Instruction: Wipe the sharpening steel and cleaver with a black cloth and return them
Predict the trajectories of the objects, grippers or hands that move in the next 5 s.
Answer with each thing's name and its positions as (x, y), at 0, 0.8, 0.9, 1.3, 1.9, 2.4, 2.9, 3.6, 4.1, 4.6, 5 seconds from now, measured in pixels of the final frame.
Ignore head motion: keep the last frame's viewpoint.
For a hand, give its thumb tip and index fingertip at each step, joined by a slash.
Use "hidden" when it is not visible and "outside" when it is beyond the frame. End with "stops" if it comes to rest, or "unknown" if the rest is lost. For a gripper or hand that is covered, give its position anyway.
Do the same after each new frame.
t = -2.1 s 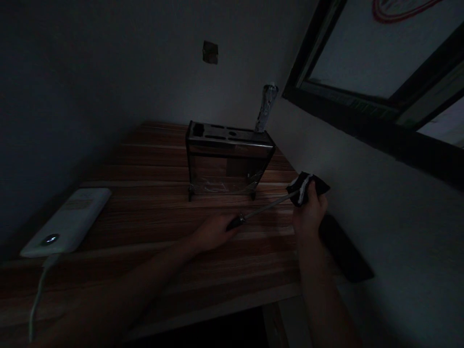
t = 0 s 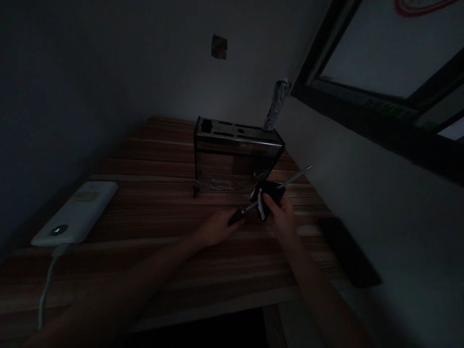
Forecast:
sharpening steel with black handle: (266, 197) (271, 208) (272, 208) (267, 203) (262, 196) (263, 196) (267, 201) (271, 207) (272, 211) (271, 208) (266, 204)
black cloth with white trim: (267, 197) (316, 188) (317, 188) (288, 191) (253, 204) (258, 200) (289, 191) (318, 188) (334, 191) (325, 187) (320, 187)
right hand: (265, 196)/(264, 190) (324, 184)/(321, 181) (322, 183)/(319, 180) (290, 187)/(289, 184) (245, 208)/(250, 195) (255, 201)/(257, 194) (289, 186)/(289, 182) (324, 183)/(322, 181) (346, 187)/(342, 184) (345, 186)/(331, 181) (344, 184)/(327, 177)

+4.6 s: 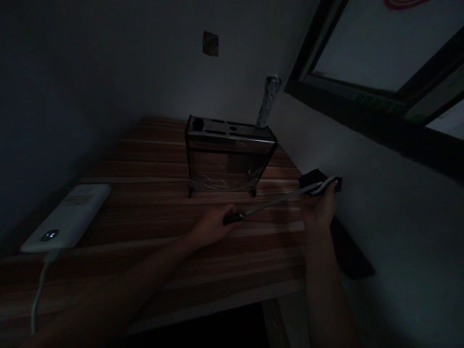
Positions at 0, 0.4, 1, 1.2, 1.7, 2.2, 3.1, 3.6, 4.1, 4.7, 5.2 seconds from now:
sharpening steel with black handle: (266, 205) (262, 201) (262, 203) (263, 203) (263, 199) (262, 195) (260, 194) (259, 193) (262, 193) stops
black cloth with white trim: (319, 183) (313, 183) (300, 186) (299, 186) (283, 190) (261, 197) (251, 202) (249, 203) (250, 204) (257, 201) (286, 189)
left hand: (240, 223)/(237, 219) (238, 220)/(235, 215) (240, 222)/(238, 215) (241, 222)/(240, 215) (241, 220)/(238, 215) (240, 218)/(239, 213) (239, 217)/(239, 211) (237, 216)/(237, 211) (238, 217)/(237, 209) (239, 216)/(238, 210) (241, 218)/(238, 215)
right hand: (337, 180)/(324, 176) (336, 179)/(321, 172) (315, 178)/(304, 174) (313, 178)/(303, 175) (290, 181)/(286, 182) (260, 192)/(259, 191) (252, 199)/(250, 193) (244, 203)/(248, 194) (243, 204)/(248, 195) (253, 196)/(255, 191) (288, 182)/(287, 179)

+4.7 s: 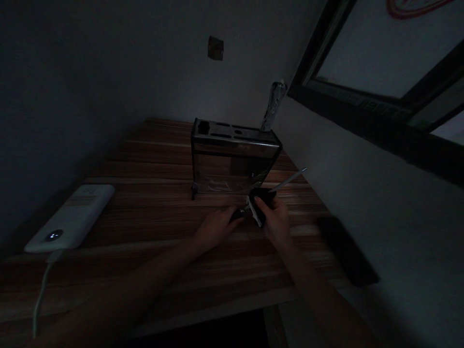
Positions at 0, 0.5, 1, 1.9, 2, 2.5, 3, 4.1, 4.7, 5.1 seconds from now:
sharpening steel with black handle: (264, 197) (266, 200) (270, 206) (264, 201) (264, 199) (261, 197) (261, 197) (266, 201) (269, 206) (269, 206)
black cloth with white trim: (260, 204) (290, 192) (311, 191) (279, 196) (273, 196) (253, 206) (252, 206) (291, 193) (312, 191) (311, 191)
right hand: (257, 199)/(258, 194) (292, 185)/(291, 183) (320, 183)/(315, 180) (280, 188)/(278, 187) (273, 191)/(273, 188) (248, 205)/(251, 197) (245, 206)/(250, 199) (292, 185)/(290, 184) (319, 183)/(316, 182) (317, 183)/(315, 181)

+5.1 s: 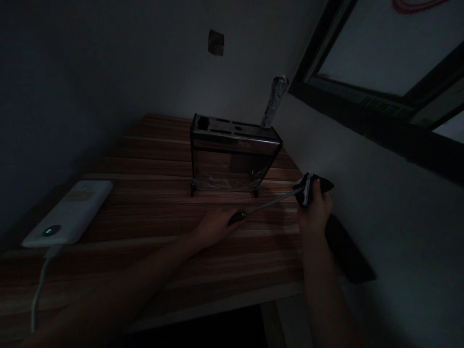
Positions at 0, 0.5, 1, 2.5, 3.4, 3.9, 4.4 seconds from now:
sharpening steel with black handle: (268, 204) (266, 202) (262, 196) (263, 195) (268, 204) (270, 205) (266, 202)
black cloth with white trim: (311, 189) (300, 189) (270, 195) (259, 201) (308, 189) (314, 189) (299, 188)
right hand: (317, 181)/(315, 179) (304, 181)/(302, 180) (267, 191)/(268, 186) (254, 198)/(257, 191) (314, 181)/(311, 179) (325, 183)/(319, 180) (307, 182)/(301, 181)

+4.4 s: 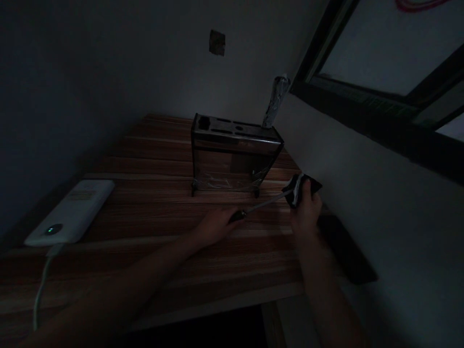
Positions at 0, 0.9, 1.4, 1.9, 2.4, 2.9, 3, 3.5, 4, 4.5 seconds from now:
sharpening steel with black handle: (267, 202) (262, 194) (262, 194) (262, 193) (265, 197) (268, 204) (268, 204) (268, 203) (264, 196) (262, 193)
black cloth with white trim: (300, 189) (256, 203) (252, 203) (255, 202) (278, 193) (310, 189) (312, 189) (309, 189) (273, 195) (253, 202)
right hand: (308, 182)/(302, 181) (252, 200)/(254, 193) (246, 203)/(250, 197) (251, 200)/(253, 193) (279, 186)/(278, 184) (318, 182)/(312, 180) (321, 182)/(315, 181) (318, 182)/(312, 180) (272, 190)/(270, 187) (245, 203)/(251, 194)

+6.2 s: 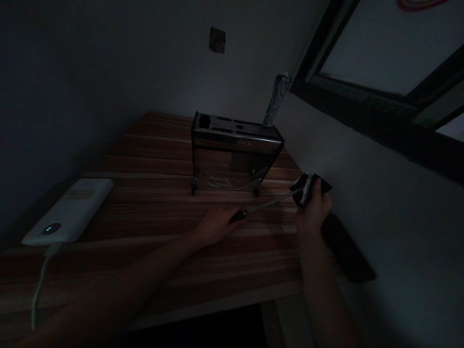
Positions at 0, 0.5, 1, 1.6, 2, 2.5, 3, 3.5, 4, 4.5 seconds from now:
sharpening steel with black handle: (269, 204) (268, 203) (264, 197) (262, 194) (263, 193) (263, 193) (265, 198) (268, 203) (268, 203) (264, 196)
black cloth with white trim: (310, 189) (308, 189) (277, 194) (254, 203) (254, 202) (260, 199) (286, 191) (308, 187) (307, 188) (281, 192)
right hand: (320, 181)/(314, 180) (317, 182)/(311, 180) (277, 188)/(276, 186) (245, 202)/(251, 194) (245, 201)/(252, 192) (255, 195)/(257, 189) (286, 183)/(285, 181) (315, 181)/(311, 179) (315, 181)/(310, 180) (279, 185)/(279, 182)

